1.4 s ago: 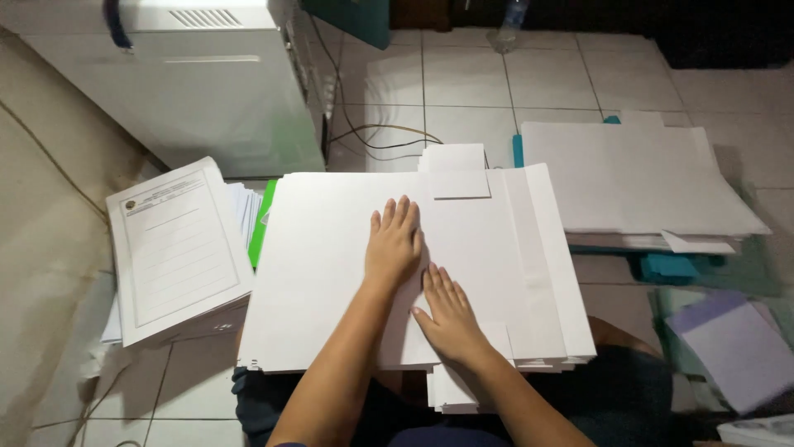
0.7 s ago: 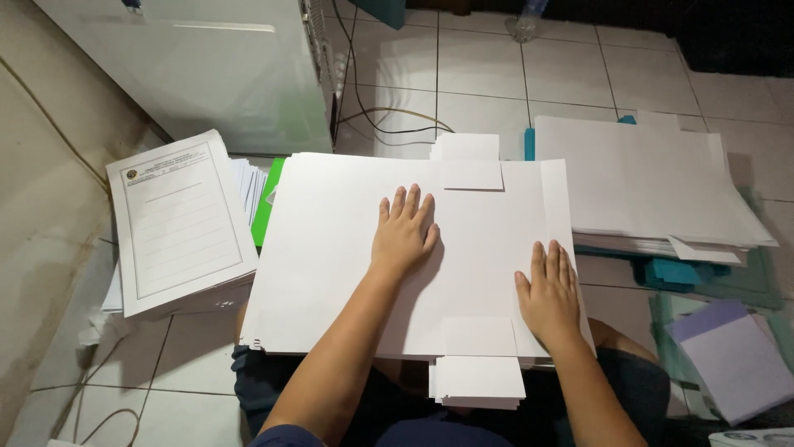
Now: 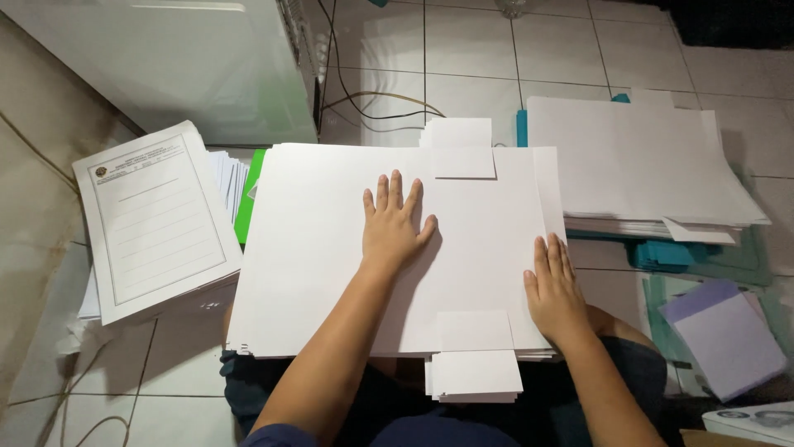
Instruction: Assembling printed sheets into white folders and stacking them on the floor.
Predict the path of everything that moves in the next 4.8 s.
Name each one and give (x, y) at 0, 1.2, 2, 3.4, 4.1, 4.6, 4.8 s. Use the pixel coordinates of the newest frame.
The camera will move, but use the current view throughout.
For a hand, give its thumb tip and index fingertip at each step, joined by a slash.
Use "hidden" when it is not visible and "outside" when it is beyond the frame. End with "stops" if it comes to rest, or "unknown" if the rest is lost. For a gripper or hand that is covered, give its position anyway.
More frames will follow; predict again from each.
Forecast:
white folder with flaps: (407, 248) (402, 248) (412, 248) (416, 243) (428, 237) stops
left hand: (433, 217)/(417, 182) (434, 214)/(416, 181) (425, 215)/(413, 184) (424, 215)/(416, 184) stops
right hand: (528, 271)/(537, 239) (533, 259)/(535, 225) (492, 302)/(496, 319) (447, 268)/(468, 228) (443, 153)/(463, 142) (465, 155)/(486, 136) (498, 185)/(528, 159)

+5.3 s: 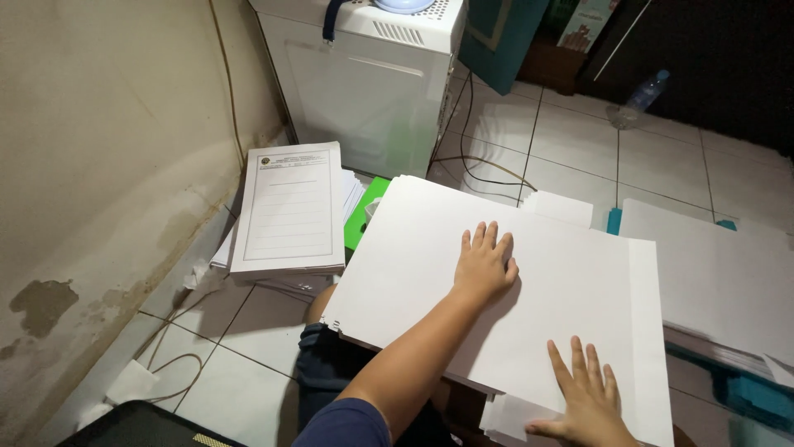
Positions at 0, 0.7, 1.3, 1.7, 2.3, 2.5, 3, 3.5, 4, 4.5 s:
left hand: (511, 262)/(508, 237) (519, 266)/(516, 237) (579, 235)/(565, 220) (534, 233)/(529, 207) (386, 309)/(390, 297) (285, 266)/(271, 261) (254, 264)/(223, 263) (241, 263)/(223, 263) stops
right hand: (525, 432)/(549, 344) (565, 348)/(605, 330) (559, 348)/(601, 327) (561, 350)/(601, 330) (485, 330)/(513, 312) (364, 302)/(377, 273) (310, 286)/(313, 260) (311, 282)/(313, 256) (315, 280)/(319, 254) (319, 284)/(321, 257)

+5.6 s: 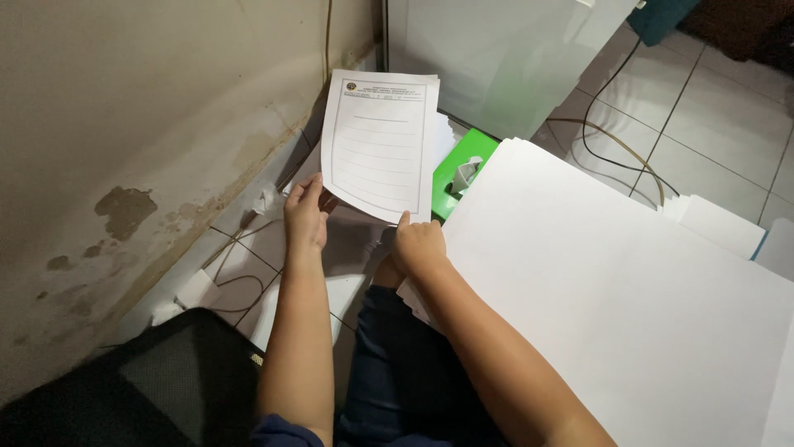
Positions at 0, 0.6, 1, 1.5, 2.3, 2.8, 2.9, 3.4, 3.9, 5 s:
white folder with printed cover: (380, 144) (380, 145) (380, 144) (406, 92) (687, 348) (698, 359) (696, 358) (695, 359) (697, 359) (635, 311)
left hand: (320, 176)/(320, 177) (315, 194)/(311, 185) (307, 165)/(326, 173) (345, 234)/(328, 205) (626, 350)/(640, 313) (627, 367)/(649, 314) (627, 367)/(648, 314) (622, 365)/(641, 315) (621, 364)/(634, 316) (607, 283)/(618, 280)
right hand: (407, 242)/(408, 216) (408, 242)/(409, 215) (411, 242)/(410, 215) (484, 229)/(503, 192) outside outside outside outside outside/(792, 446) (602, 363)/(611, 327)

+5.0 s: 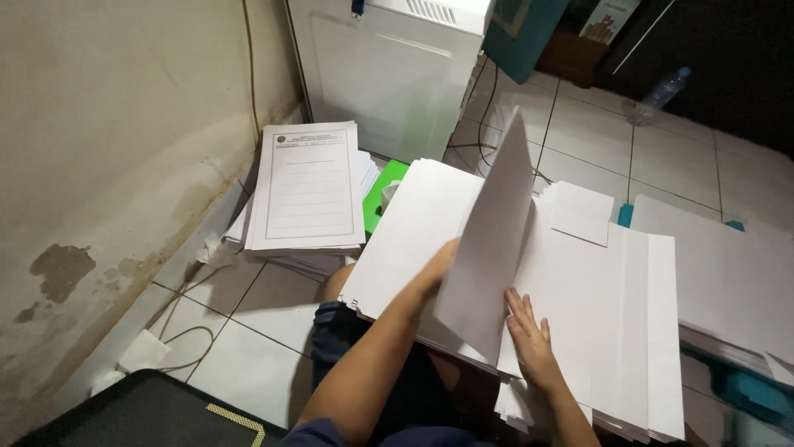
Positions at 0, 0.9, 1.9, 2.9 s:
white folder with printed cover: (527, 279) (515, 283) (515, 287) (506, 281)
left hand: (486, 252)/(496, 250) (503, 234)/(509, 214) (504, 238)/(505, 220) (513, 240)/(505, 215)
right hand: (506, 325)/(509, 294) (494, 324)/(499, 291) (571, 344)/(584, 312) (617, 363)/(635, 338)

